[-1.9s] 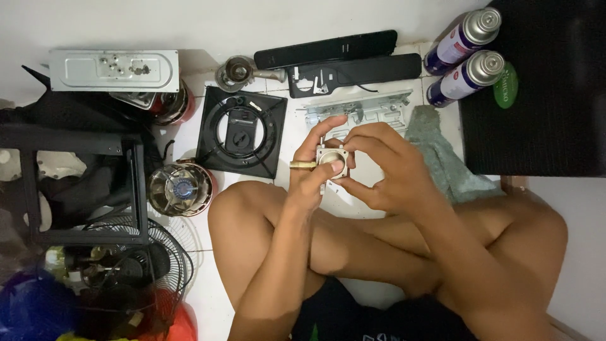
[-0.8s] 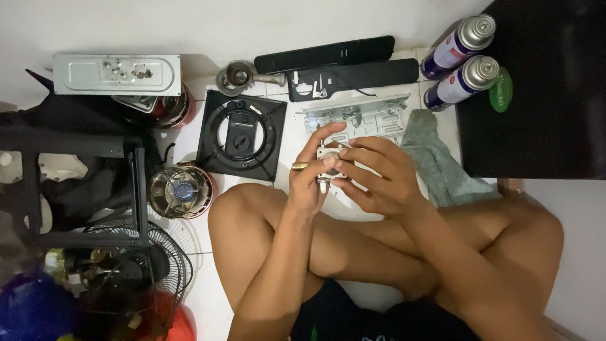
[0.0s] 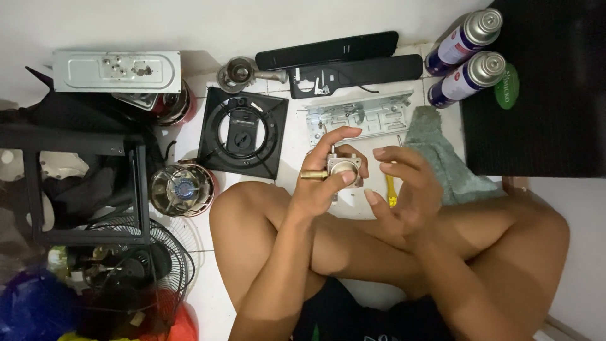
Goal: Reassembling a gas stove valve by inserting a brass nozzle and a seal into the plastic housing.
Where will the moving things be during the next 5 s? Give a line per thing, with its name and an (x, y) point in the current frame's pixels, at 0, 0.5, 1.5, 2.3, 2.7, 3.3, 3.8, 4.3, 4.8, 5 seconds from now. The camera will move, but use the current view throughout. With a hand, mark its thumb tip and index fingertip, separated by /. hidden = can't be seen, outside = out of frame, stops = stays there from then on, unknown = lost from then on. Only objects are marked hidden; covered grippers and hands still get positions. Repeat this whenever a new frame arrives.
left hand: (355, 176)/(358, 132) (356, 171)/(359, 129) (351, 167)/(351, 130) (347, 167)/(348, 131) (346, 167)/(348, 131) (344, 164)/(348, 130) (346, 169)/(349, 130) stops
right hand: (365, 191)/(377, 165) (344, 185)/(347, 151) (342, 175)/(342, 149) (340, 173)/(336, 150) (339, 175)/(334, 151) (339, 179)/(335, 150) (338, 187)/(352, 151) stops

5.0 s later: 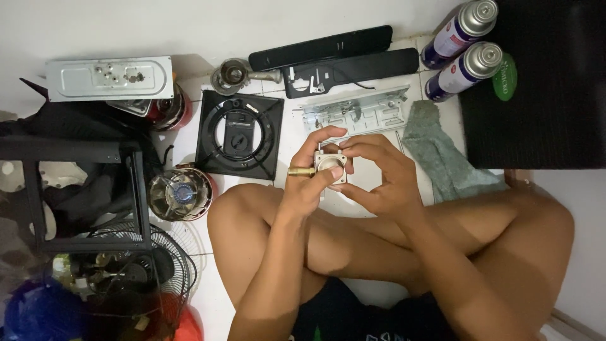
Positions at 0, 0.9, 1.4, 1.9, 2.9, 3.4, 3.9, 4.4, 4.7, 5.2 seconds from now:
gas valve body with brass nozzle: (330, 169) (337, 170) (335, 167) (333, 167) (334, 173) (335, 174) (332, 178) (340, 174) stops
left hand: (340, 169)/(342, 131) (350, 172)/(347, 131) (348, 166)/(345, 127) (347, 166)/(344, 128) (343, 174)/(346, 129) (344, 175)/(347, 131) (340, 183)/(346, 138) (352, 178)/(353, 136) (356, 177)/(356, 136) (355, 175)/(355, 135)
right hand: (334, 183)/(344, 151) (345, 188)/(332, 152) (337, 203)/(328, 148) (337, 198)/(327, 146) (348, 195)/(349, 147) (347, 194)/(351, 150) (368, 202)/(365, 196) (347, 212)/(360, 163) (338, 202)/(351, 152) (335, 205)/(351, 154)

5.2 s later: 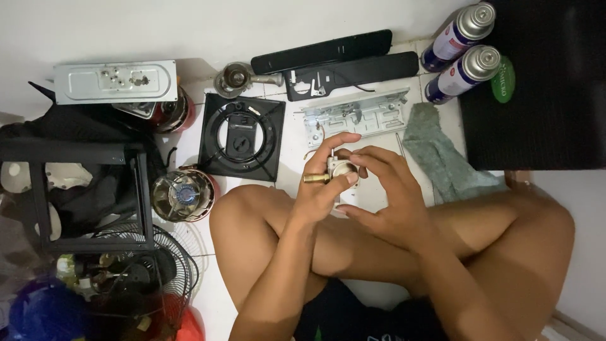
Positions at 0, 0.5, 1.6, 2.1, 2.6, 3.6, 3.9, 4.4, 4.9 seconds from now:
left hand: (355, 176)/(355, 137) (355, 177)/(355, 137) (354, 179)/(357, 138) (354, 181)/(359, 139) (354, 181)/(357, 141) (351, 181)/(356, 143) (350, 180)/(356, 144) (347, 180)/(353, 142) (346, 188)/(352, 147)
right hand: (335, 206)/(351, 155) (334, 203)/(352, 156) (333, 204)/(358, 156) (334, 207)/(360, 157) (334, 203)/(358, 156) (358, 205)/(377, 152) (371, 186)/(377, 177) (365, 194)/(364, 189) (364, 194)/(363, 188)

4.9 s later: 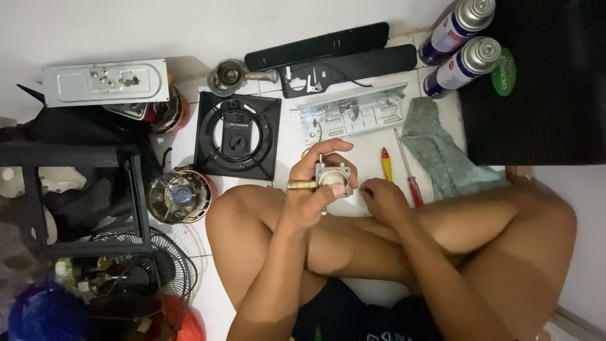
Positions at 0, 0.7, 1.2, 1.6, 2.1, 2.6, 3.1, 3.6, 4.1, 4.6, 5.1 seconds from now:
right hand: (364, 192)/(362, 186) (364, 193)/(362, 189) (356, 197)/(354, 191) (352, 194)/(355, 194) (350, 195)/(352, 190) (352, 195)/(357, 192) (357, 197)/(359, 199) (357, 194)/(358, 198) (346, 205)/(373, 162) (335, 194)/(350, 157) (337, 193)/(352, 161)

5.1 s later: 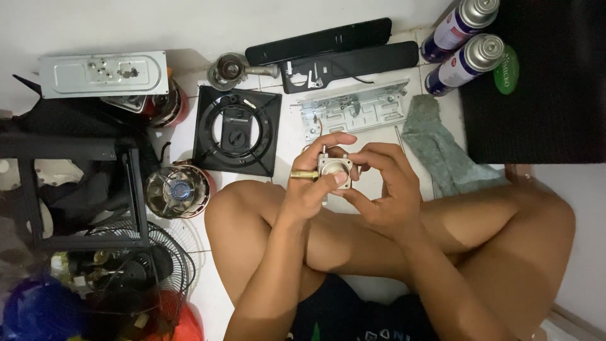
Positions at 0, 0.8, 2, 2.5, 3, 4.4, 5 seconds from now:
right hand: (337, 186)/(353, 154) (338, 186)/(351, 157) (338, 188)/(355, 159) (329, 206)/(356, 156) (327, 202)/(356, 155) (328, 204)/(358, 157) (373, 177)/(376, 169)

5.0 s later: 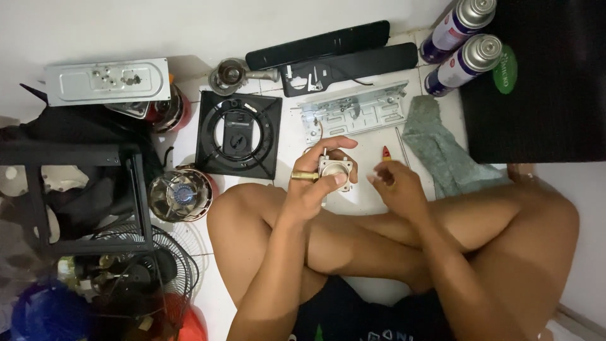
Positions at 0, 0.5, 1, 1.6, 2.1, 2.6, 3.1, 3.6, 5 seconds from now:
small metal screw: hidden hidden hidden (359, 178) (359, 163) (350, 164) stops
right hand: (373, 178)/(377, 170) (367, 188)/(367, 184) (353, 190)/(354, 186) (361, 179)/(362, 179) (367, 158)/(361, 161) (362, 159)/(357, 161) (362, 158)/(357, 160) (359, 165)/(354, 164) (357, 167)/(353, 164)

